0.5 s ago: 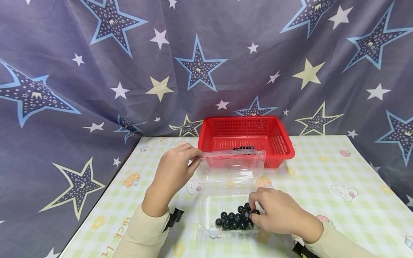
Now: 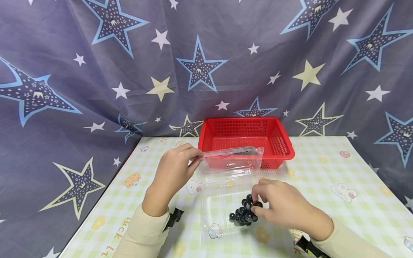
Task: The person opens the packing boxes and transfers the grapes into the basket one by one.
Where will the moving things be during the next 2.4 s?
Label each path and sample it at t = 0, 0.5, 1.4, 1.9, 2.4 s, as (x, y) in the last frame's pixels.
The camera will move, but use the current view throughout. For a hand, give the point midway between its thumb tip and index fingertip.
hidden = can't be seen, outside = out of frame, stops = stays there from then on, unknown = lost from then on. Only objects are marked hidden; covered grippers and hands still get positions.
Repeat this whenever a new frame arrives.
bunch of black grapes: (246, 212) (257, 202) (274, 181) (280, 159) (274, 140)
right hand: (249, 206) (256, 197) (273, 171) (278, 148) (273, 130)

